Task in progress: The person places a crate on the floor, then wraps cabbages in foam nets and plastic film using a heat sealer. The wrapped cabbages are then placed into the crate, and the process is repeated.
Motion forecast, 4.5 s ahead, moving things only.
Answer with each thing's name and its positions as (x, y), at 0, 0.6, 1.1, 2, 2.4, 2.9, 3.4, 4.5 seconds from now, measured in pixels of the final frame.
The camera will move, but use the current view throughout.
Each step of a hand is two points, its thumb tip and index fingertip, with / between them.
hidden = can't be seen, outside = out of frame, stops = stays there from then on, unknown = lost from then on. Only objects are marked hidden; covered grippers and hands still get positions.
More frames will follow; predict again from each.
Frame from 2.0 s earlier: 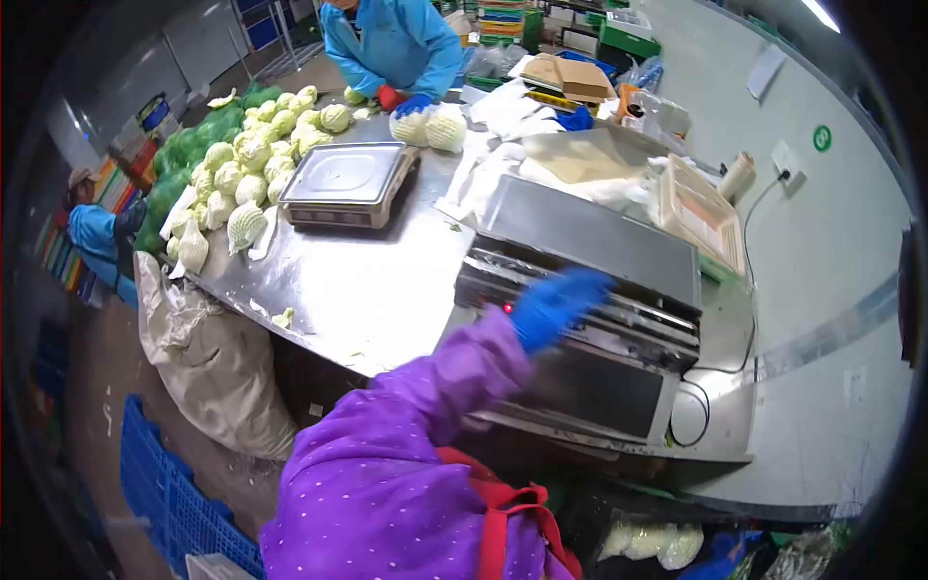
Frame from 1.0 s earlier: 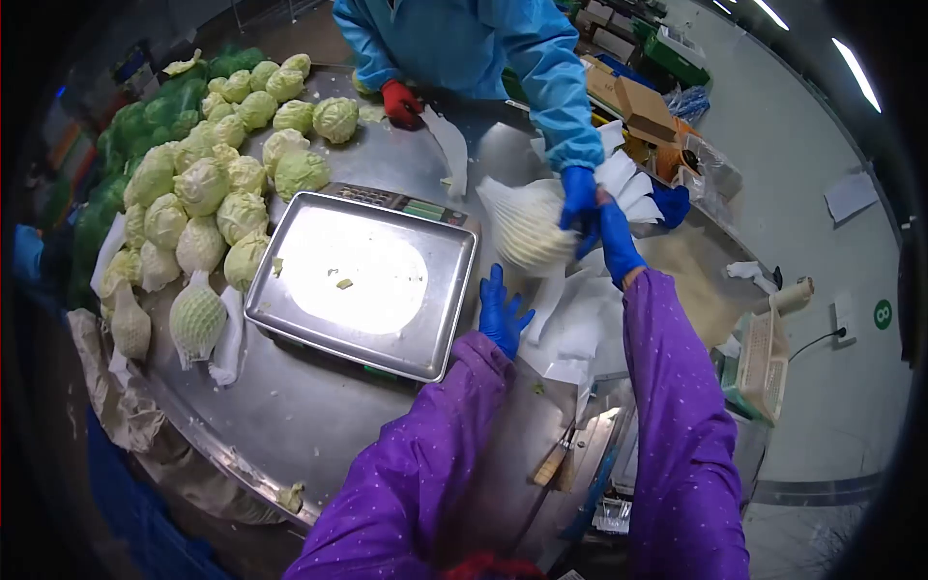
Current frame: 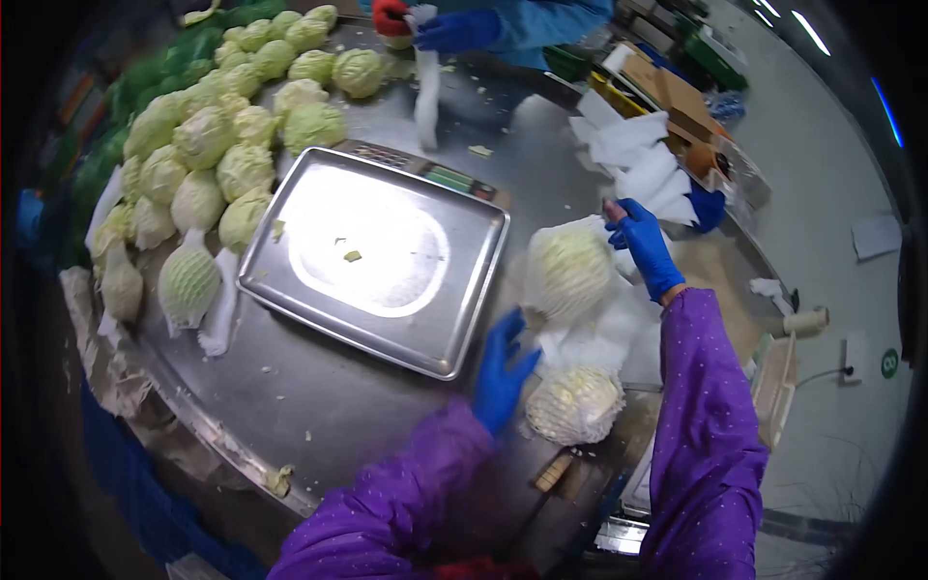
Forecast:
cabbage in white foam net: (568, 271) (722, 390) (724, 517) (710, 512) (726, 511) (726, 513) (726, 513) outside
left hand: (541, 357)/(516, 315) (693, 406)/(676, 345) (735, 509)/(715, 476) (719, 513)/(706, 475) (738, 518)/(724, 470) (625, 534)/(630, 533) (754, 561)/(775, 553) outside
right hand: (594, 218)/(599, 214) (796, 358)/(740, 344) (767, 510)/(746, 491) (737, 526)/(726, 508) (748, 522)/(740, 501) (704, 550)/(705, 547) (777, 565)/(791, 554) outside

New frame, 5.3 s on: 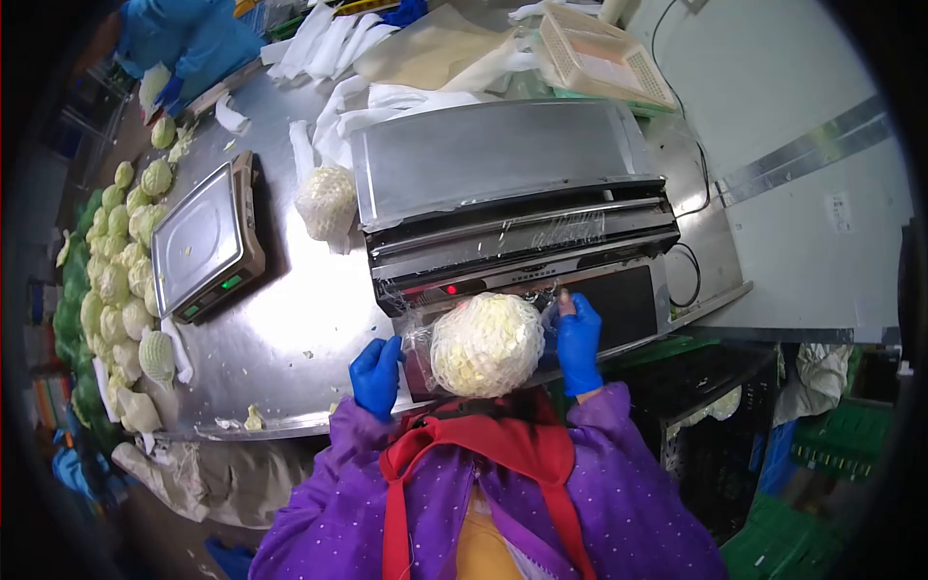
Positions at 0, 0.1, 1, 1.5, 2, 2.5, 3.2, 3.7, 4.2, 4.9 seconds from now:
cabbage in white foam net: (486, 345) (480, 343) (446, 447) (654, 506) (652, 463) hidden hidden hidden hidden hidden
cabbage in white foam net: (326, 202) (326, 202) (326, 202) (326, 202) (326, 202) (326, 202) (306, 212) (275, 233) (408, 252) (480, 155)
left hand: (401, 346)/(405, 356) (402, 329)/(402, 336) (433, 380)/(466, 368) (685, 459)/(698, 439) (648, 461)/(653, 444) (389, 316)/(396, 292) (297, 224)/(282, 214) (226, 243)/(262, 208) (345, 230)/(376, 196) (460, 82)/(465, 91)
right hand: (560, 296)/(556, 315) (533, 288)/(538, 302) (461, 397)/(429, 388) (661, 516)/(674, 466) (676, 469)/(666, 456) (731, 413)/(728, 402) (292, 185)/(303, 162) (242, 227)/(260, 166) (421, 134)/(423, 143) (539, 123)/(537, 113)

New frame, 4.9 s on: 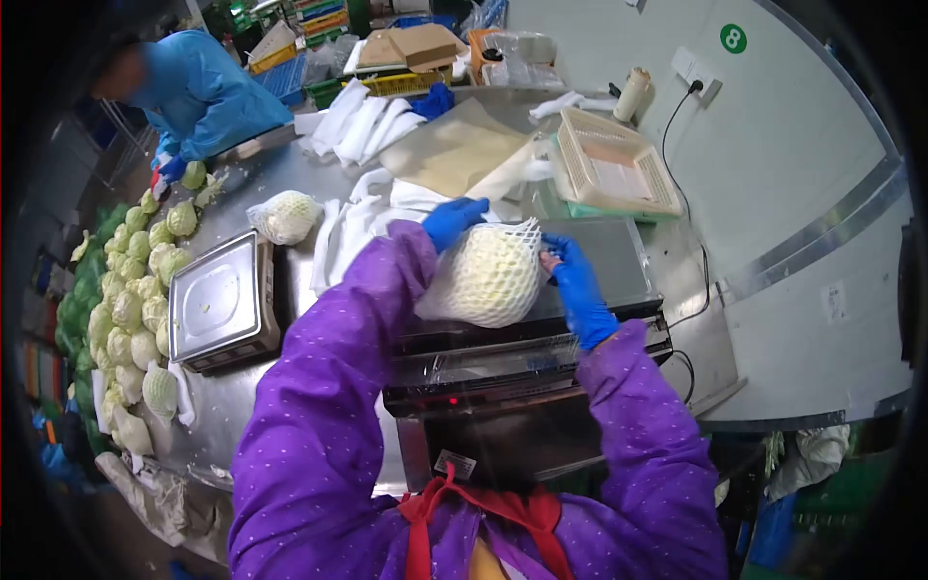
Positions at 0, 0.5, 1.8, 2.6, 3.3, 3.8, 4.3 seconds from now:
cabbage in white foam net: (490, 274) (487, 273) (487, 273) (505, 430) (480, 459) (469, 434) (395, 523)
left hand: (477, 204)/(481, 210) (385, 359)/(416, 356) (415, 261)/(435, 214) (467, 438)/(484, 379) (419, 472)/(437, 465) (399, 424)/(399, 427) (356, 473)/(362, 423)
right hand: (546, 253)/(546, 241) (606, 343)/(577, 342) (574, 230)/(547, 189) (558, 438)/(545, 375) (578, 444)/(569, 462) (517, 413)/(518, 416) (360, 474)/(356, 465)

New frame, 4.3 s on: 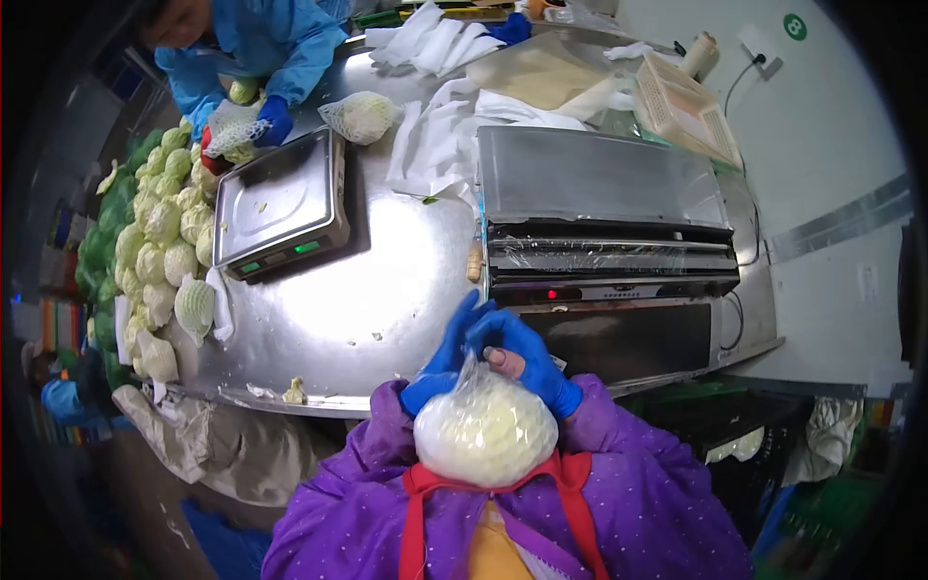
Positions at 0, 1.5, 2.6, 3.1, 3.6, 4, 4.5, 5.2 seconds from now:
cabbage in white foam net: (484, 431) (699, 480) hidden hidden hidden hidden hidden hidden
cabbage in white foam net: (235, 136) hidden (416, 83) (407, 108) (412, 101) (409, 98) (411, 99) (395, 47)
left hand: (474, 356)/(472, 304) (674, 414)/(682, 407) (435, 96)/(421, 93) (381, 137)/(362, 132) (423, 127)/(406, 116) (414, 122)/(404, 118) (419, 125)/(399, 116) (382, 93)/(360, 76)
right hand: (488, 351)/(479, 342) (732, 476)/(726, 464) (738, 343)/(734, 345) (731, 283)/(723, 286) (464, 79)/(477, 65) (424, 93)/(434, 90) (417, 92)/(428, 89) (425, 65)/(437, 21)

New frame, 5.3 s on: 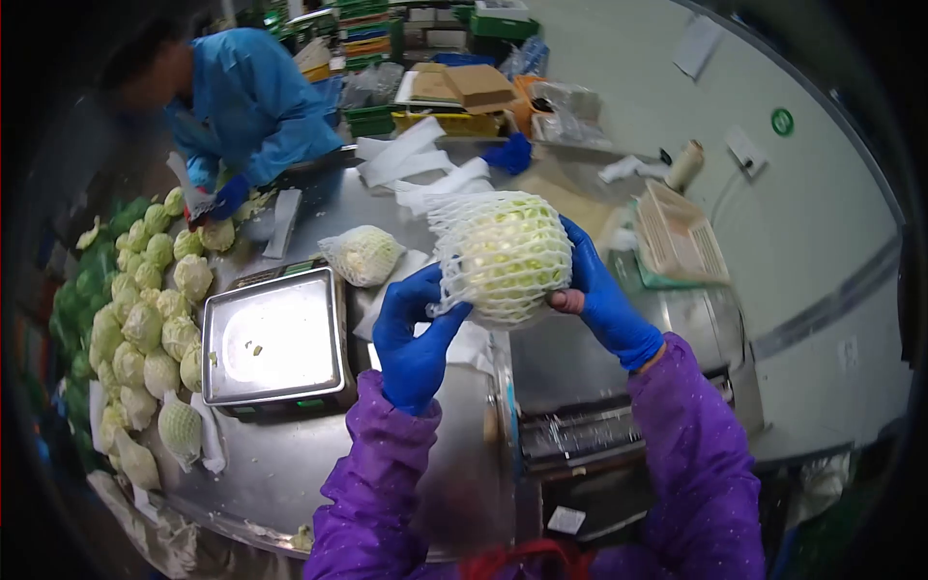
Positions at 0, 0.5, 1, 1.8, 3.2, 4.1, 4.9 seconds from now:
cabbage in white foam net: (508, 258) (650, 349) (650, 348) (650, 348) (641, 500) (625, 555) (611, 539)
left hand: (466, 307)/(441, 288) (618, 357)/(596, 324) (549, 430)/(556, 412) (585, 426)/(586, 425) (590, 533)/(594, 488) (538, 554)/(558, 560) (577, 513)/(570, 514)
right hand: (552, 299)/(552, 221) (680, 341)/(659, 318) (703, 372)/(703, 346) (724, 400)/(719, 404) (696, 493)/(675, 479) (676, 526)/(660, 534) (631, 500)/(622, 501)

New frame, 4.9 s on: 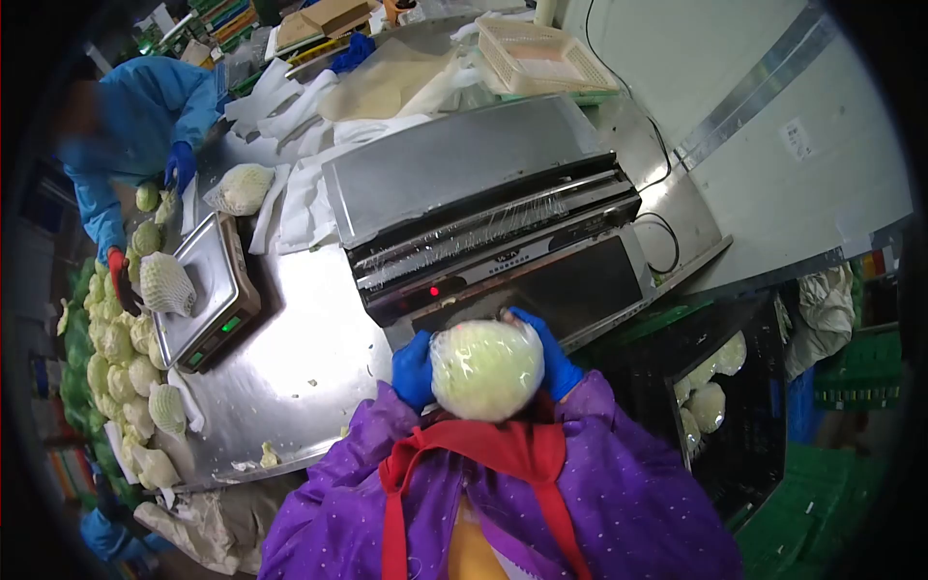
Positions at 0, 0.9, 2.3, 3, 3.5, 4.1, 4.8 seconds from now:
cabbage in white foam net: (486, 370) (526, 463) (735, 388) hidden hidden hidden hidden
cabbage in white foam net: (167, 284) (167, 284) (167, 284) (167, 284) (241, 184) (260, 173) (351, 111)
left hand: (444, 345)/(439, 348) (511, 383)/(533, 357) (699, 431)/(723, 409) (507, 310)/(500, 270) (278, 193)/(243, 188) (283, 181)/(257, 178) (358, 138)/(320, 96)
right hand: (510, 321)/(498, 324) (540, 464)/(530, 391) (748, 399)/(737, 383) (757, 302)/(745, 290) (513, 173)/(507, 174) (272, 144)/(302, 155) (392, 87)/(386, 103)

